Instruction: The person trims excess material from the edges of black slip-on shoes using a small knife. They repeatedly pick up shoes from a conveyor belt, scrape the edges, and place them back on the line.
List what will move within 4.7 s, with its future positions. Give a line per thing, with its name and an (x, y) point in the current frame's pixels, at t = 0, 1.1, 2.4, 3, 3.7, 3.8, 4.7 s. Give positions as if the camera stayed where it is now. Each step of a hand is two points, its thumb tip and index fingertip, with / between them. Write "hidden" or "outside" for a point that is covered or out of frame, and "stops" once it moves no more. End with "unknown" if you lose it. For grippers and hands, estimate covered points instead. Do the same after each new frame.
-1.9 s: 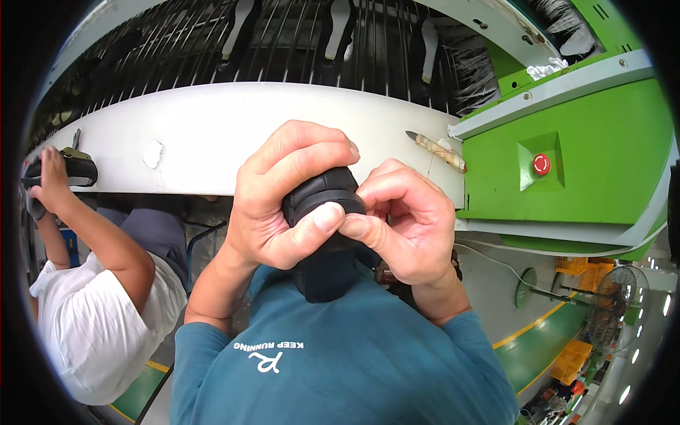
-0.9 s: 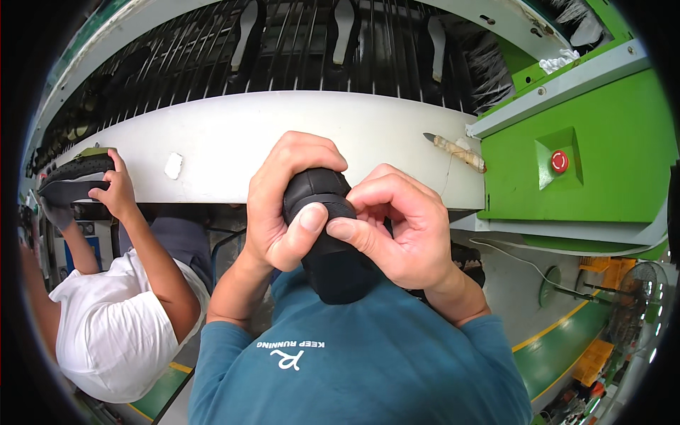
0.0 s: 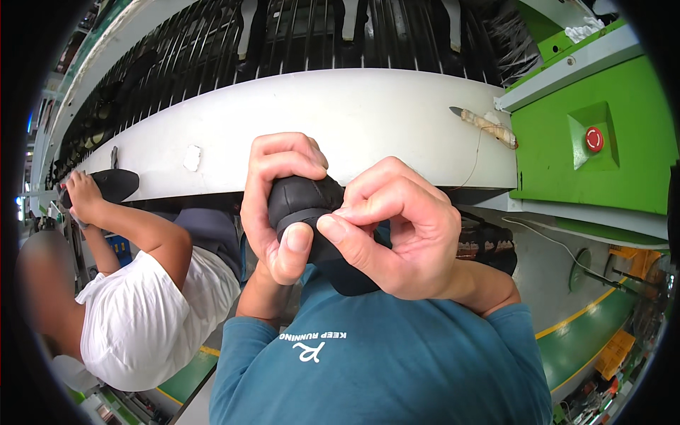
black polka-dot shoe on green last: (319, 225) (326, 178) (309, 160) (332, 163) (332, 165) (332, 164) (339, 131)
left hand: (307, 239)/(313, 167) (271, 204)/(260, 169) (267, 176)/(251, 137) (298, 169)/(269, 142) (293, 185)/(260, 159) (292, 183)/(258, 158) (375, 181)/(310, 134)
right hand: (326, 227)/(348, 224) (307, 197)/(308, 185) (323, 172)/(346, 132) (357, 171)/(368, 156) (350, 176)/(370, 159) (353, 169)/(371, 144) (363, 137)/(377, 119)

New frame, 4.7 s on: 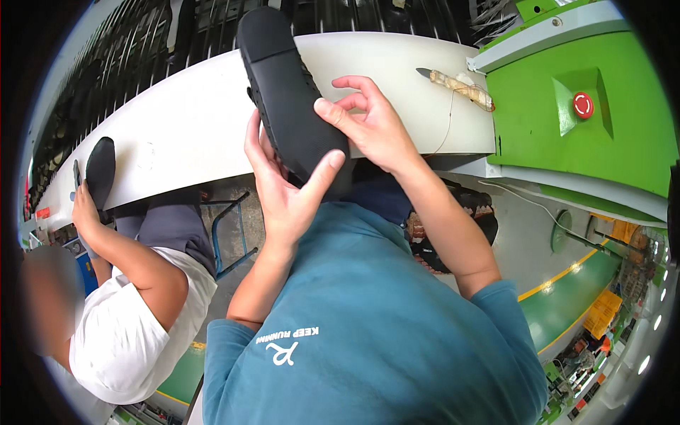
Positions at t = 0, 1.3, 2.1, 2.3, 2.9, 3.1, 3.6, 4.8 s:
black polka-dot shoe on green last: (292, 104) (271, 111) (294, 91) (299, 95) (313, 87) (303, 79) (316, 113) (328, 86)
left hand: (336, 155)/(260, 112) (239, 104)/(244, 87) (285, 88)/(272, 68) (294, 95)/(278, 74) (294, 86)/(282, 69) (283, 83)/(272, 72) (344, 142)/(282, 21) (212, 110)/(251, 95)
right hand: (319, 107)/(336, 87) (298, 95)/(308, 54) (310, 79)/(316, 55) (318, 89)/(325, 65) (329, 90)/(337, 61) (322, 85)/(339, 51) (293, 168)/(272, 36) (388, 52)/(394, 32)

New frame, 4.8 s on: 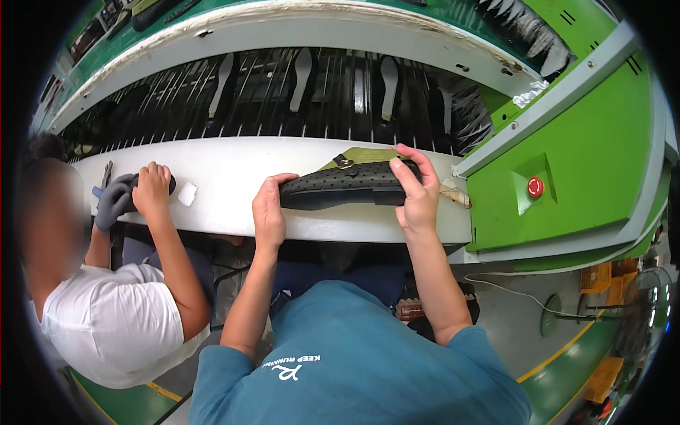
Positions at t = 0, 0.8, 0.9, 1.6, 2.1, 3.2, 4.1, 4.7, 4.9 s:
black polka-dot shoe on green last: (351, 183) (361, 206) (360, 203) outside hidden hidden hidden outside outside
black shoe upper with grey underside: (221, 85) (221, 85) (221, 85) (221, 85) (221, 85) (221, 85) (207, 95) (312, 189) (333, 163)
black shoe sole: hidden hidden hidden outside outside (330, 184) (333, 169) (371, 174) (400, 185)
left hand: (265, 178)/(292, 177) (220, 240)/(299, 188) (216, 239)/(297, 186) outside (159, 5)/(153, 10) (279, 115)/(314, 150) (209, 112)/(192, 94) (343, 181)/(335, 141) (345, 159)/(334, 123)
right hand: (394, 162)/(399, 148) (500, 194)/(500, 162) (504, 194)/(505, 162) outside outside (330, 200)/(327, 200) (334, 182)/(330, 181) (374, 166)/(367, 167) (400, 179)/(392, 175)

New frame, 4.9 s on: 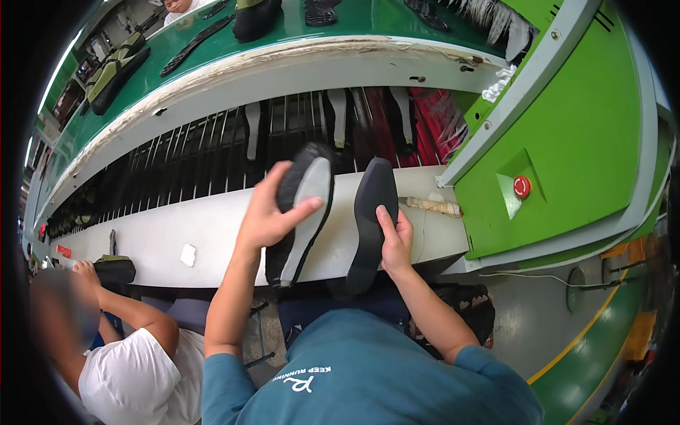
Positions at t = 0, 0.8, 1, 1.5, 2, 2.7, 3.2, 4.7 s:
black shoe upper with grey underside: (303, 216) (270, 231) (271, 230) (276, 220) (287, 224) (259, 238) (252, 216) (286, 237)
black shoe sole: (372, 223) (353, 228) (353, 228) (349, 239) stops
small knife with tape-wrapped handle: (430, 205) (430, 205) (430, 205) (427, 204) (459, 175) (348, 192) (351, 194) (337, 202)
left hand: (318, 205)/(301, 170) (291, 198)/(289, 171) (275, 198)/(298, 169) (279, 193)/(292, 167) (287, 186)/(298, 165) (326, 216)/(330, 182) (333, 212)/(338, 181) (329, 213)/(323, 179)
right hand: (381, 207)/(373, 204) (376, 209)/(373, 217) (376, 209)/(372, 216) (419, 206)/(425, 192) (456, 179)/(455, 165) (357, 209)/(372, 184) (376, 202)/(396, 188) (526, 86)/(433, 184)

